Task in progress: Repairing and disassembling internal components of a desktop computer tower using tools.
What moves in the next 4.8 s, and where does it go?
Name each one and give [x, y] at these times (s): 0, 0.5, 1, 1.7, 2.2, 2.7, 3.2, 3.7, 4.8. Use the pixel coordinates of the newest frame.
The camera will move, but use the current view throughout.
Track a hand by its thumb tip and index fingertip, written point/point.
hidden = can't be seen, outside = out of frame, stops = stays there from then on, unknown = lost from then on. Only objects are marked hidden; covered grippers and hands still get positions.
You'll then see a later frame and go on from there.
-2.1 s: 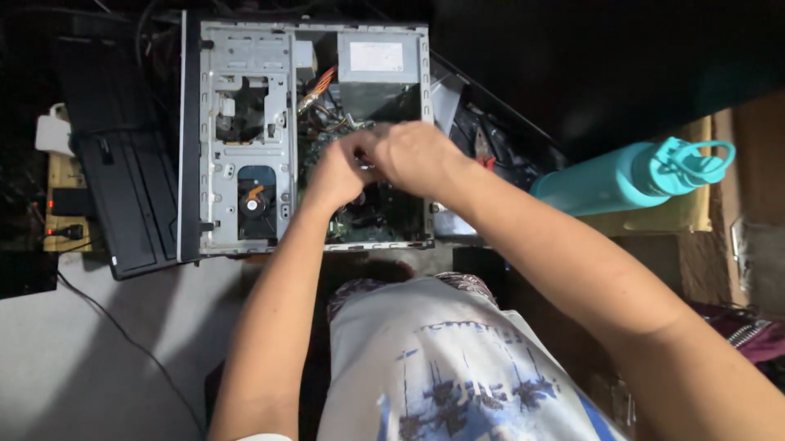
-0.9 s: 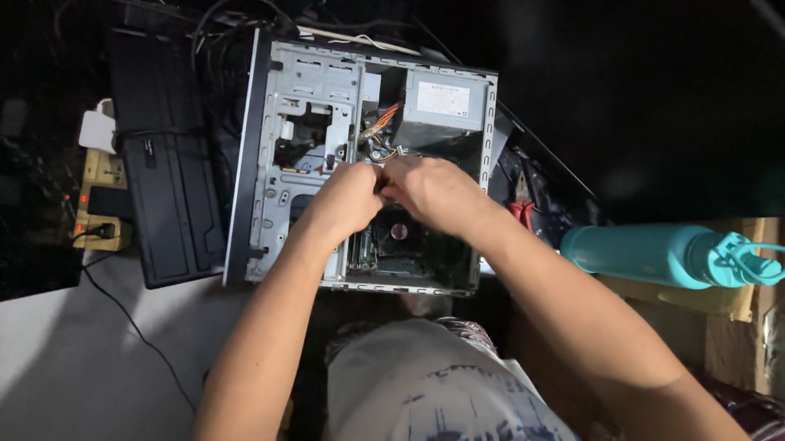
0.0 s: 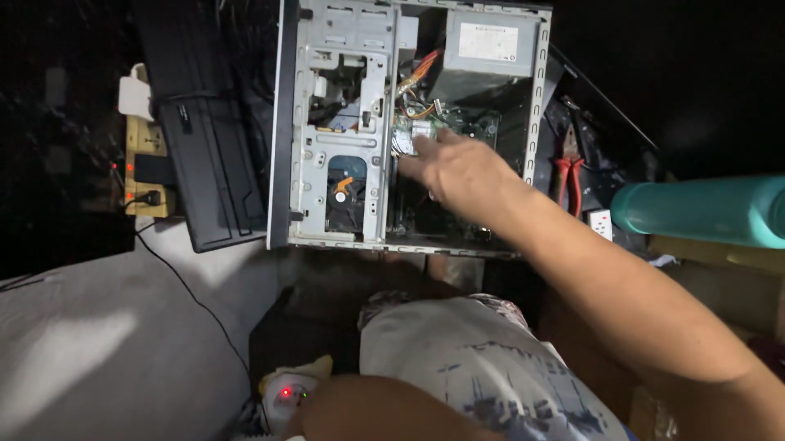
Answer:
yellow and black screwdriver: hidden hidden [416, 163] hidden hidden [393, 160] [396, 156] [395, 155] [396, 161]
left hand: [488, 249]/[502, 255] [397, 151]/[409, 110] [426, 178]/[429, 105] [421, 166]/[422, 152] [419, 165]/[415, 149] [413, 172]/[418, 151] stops
right hand: [429, 177]/[410, 158] [437, 176]/[407, 158] [419, 129]/[439, 126] [398, 112]/[401, 64] [402, 148]/[429, 135] [436, 173]/[415, 142] [438, 179]/[416, 158] [436, 170]/[411, 147] [427, 171]/[414, 153]

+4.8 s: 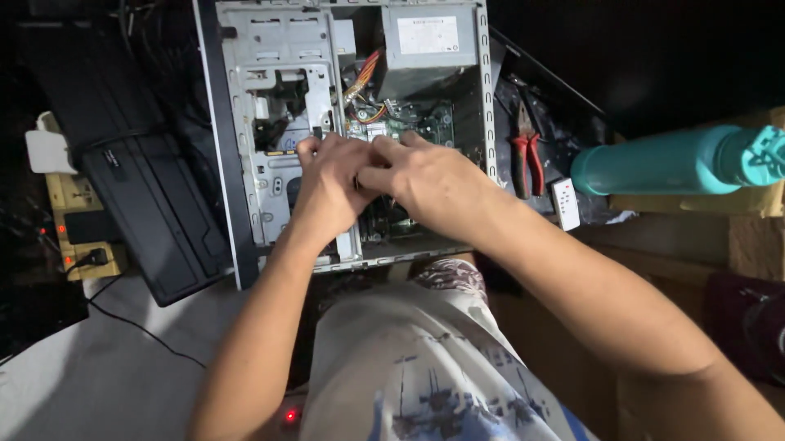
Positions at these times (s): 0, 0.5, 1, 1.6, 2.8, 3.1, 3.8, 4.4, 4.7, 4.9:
yellow and black screwdriver: [358, 181] [358, 179] [365, 175] [373, 171] [359, 168] [367, 172] [367, 180] stops
left hand: [384, 188]/[381, 164] [378, 187]/[375, 165] [379, 184]/[381, 168] [386, 189]/[380, 158] [382, 184]/[380, 153] [390, 184]/[380, 154] [394, 185]/[376, 160] [393, 175]/[372, 157] [388, 183]/[366, 168] [392, 182]/[369, 166]
right hand: [392, 189]/[375, 173] [392, 190]/[370, 169] [390, 192]/[375, 176] [379, 185]/[390, 159] [392, 184]/[371, 166] [389, 186]/[386, 168] [396, 194]/[373, 167] [395, 186]/[382, 166] [396, 192]/[377, 179] [385, 194]/[378, 175]

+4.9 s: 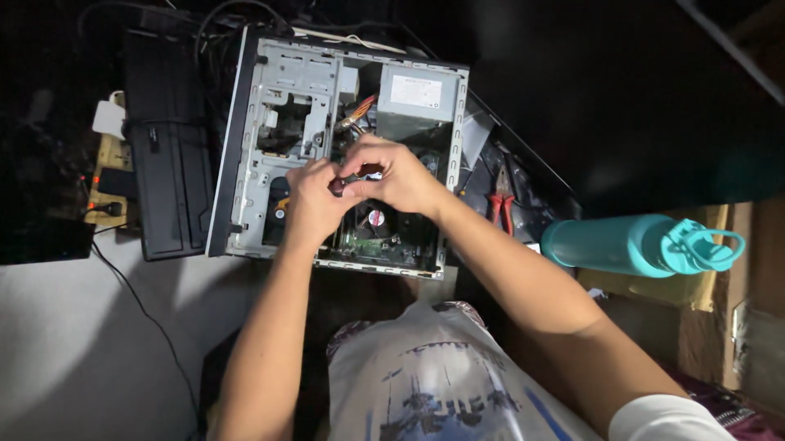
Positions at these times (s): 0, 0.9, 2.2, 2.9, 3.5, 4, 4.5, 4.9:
yellow and black screwdriver: [343, 183] [339, 178] [362, 202] [400, 169] [363, 199] [348, 213] [336, 231] [334, 234]
left hand: [366, 195]/[348, 176] [356, 191]/[345, 156] [340, 235]/[343, 226] [343, 237]/[336, 231] [337, 219]/[339, 206] [336, 232]/[343, 212] [357, 237]/[351, 218] [362, 236]/[341, 219]
right hand: [348, 195]/[344, 177] [346, 182]/[346, 165] [363, 202]/[361, 184] [404, 171]/[409, 157] [366, 206]/[366, 185] [355, 229]/[342, 208] [344, 238]/[335, 221] [348, 241]/[330, 227]

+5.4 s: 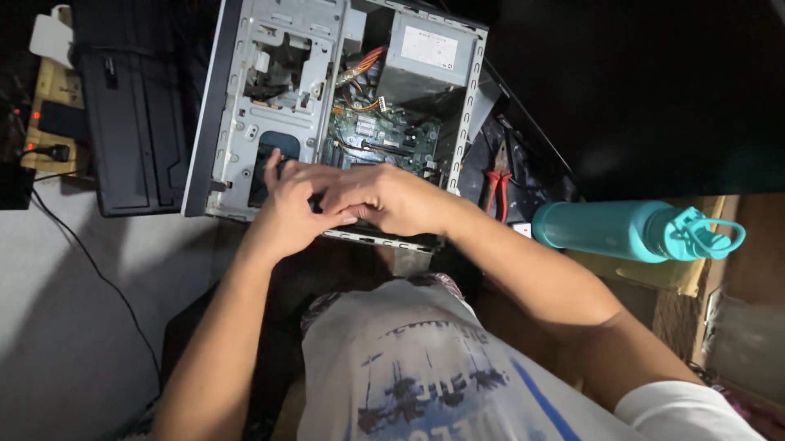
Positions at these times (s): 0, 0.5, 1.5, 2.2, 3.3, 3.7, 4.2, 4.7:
left hand: [355, 219]/[343, 186] [354, 216]/[340, 189] [349, 215]/[342, 191] [349, 212]/[344, 191] [349, 215]/[344, 190] [345, 218]/[344, 194] [348, 216]/[343, 195] [337, 224]/[345, 194]
right hand: [349, 220]/[333, 211] [342, 216]/[337, 200] [350, 215]/[337, 201] [344, 218]/[341, 202] [344, 222]/[333, 205] [350, 229]/[330, 213] [336, 220]/[344, 196] [366, 240]/[329, 203]

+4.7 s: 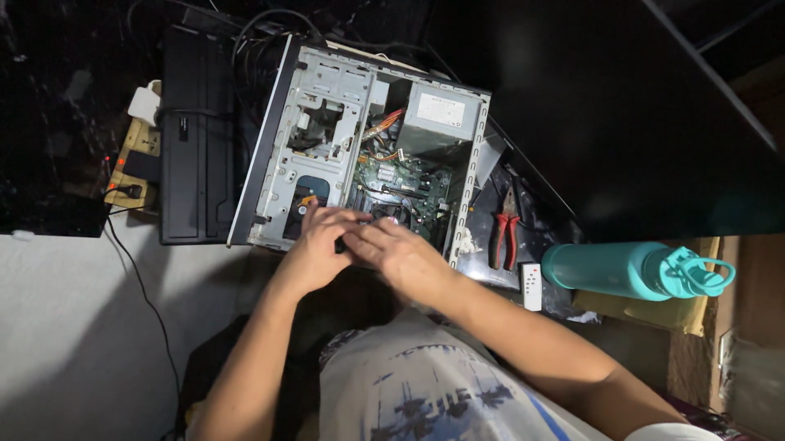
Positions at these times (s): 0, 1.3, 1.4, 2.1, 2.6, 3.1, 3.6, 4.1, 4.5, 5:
yellow and black screwdriver: [341, 244] [364, 232] [367, 234] [362, 234] hidden hidden hidden hidden [372, 237] [396, 234]
left hand: [355, 256]/[363, 230] [368, 239]/[374, 207] [365, 238]/[377, 213] [362, 233]/[340, 226] [371, 238]/[363, 225] [377, 236]/[375, 223] [390, 232]/[373, 211] [376, 237]/[367, 217] [352, 239]/[372, 229] [387, 246]/[366, 230]
right hand: [379, 269]/[349, 235] [400, 227]/[393, 213] [419, 225]/[412, 212] [429, 244]/[425, 228] [428, 243]/[426, 227] [427, 244]/[425, 229] [380, 240]/[380, 218] [366, 243]/[364, 226] [363, 246]/[364, 231] [372, 250]/[368, 232]

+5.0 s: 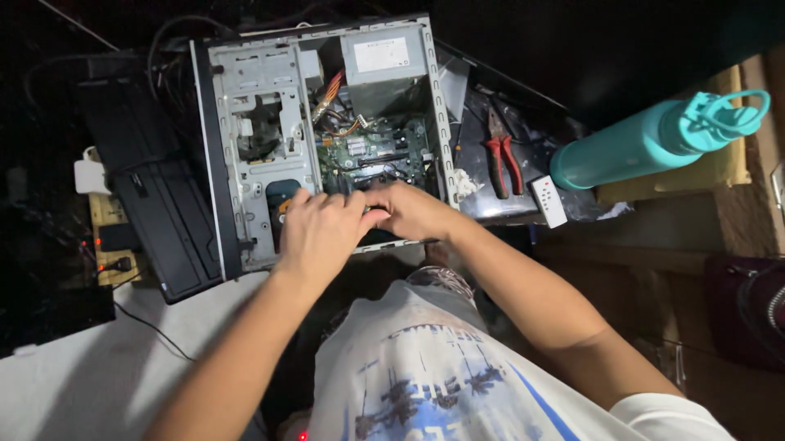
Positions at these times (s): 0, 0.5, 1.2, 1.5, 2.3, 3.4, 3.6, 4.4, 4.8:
yellow and black screwdriver: [384, 203] [409, 187] hidden hidden [422, 199] hidden hidden [408, 195] hidden
left hand: [381, 218]/[353, 210] [403, 196]/[408, 175] [410, 209]/[426, 187] [400, 225]/[425, 204] [424, 210]/[430, 189] [404, 209]/[414, 199] [406, 212]/[414, 197] [393, 212]/[415, 181] [394, 201]/[418, 191]
right hand: [371, 228]/[359, 212] [405, 207]/[406, 180] [414, 213]/[420, 196] [421, 218]/[426, 201] [468, 208]/[465, 194] [396, 198]/[426, 196] [393, 204]/[410, 189] [423, 212]/[431, 212] [415, 218]/[421, 204]

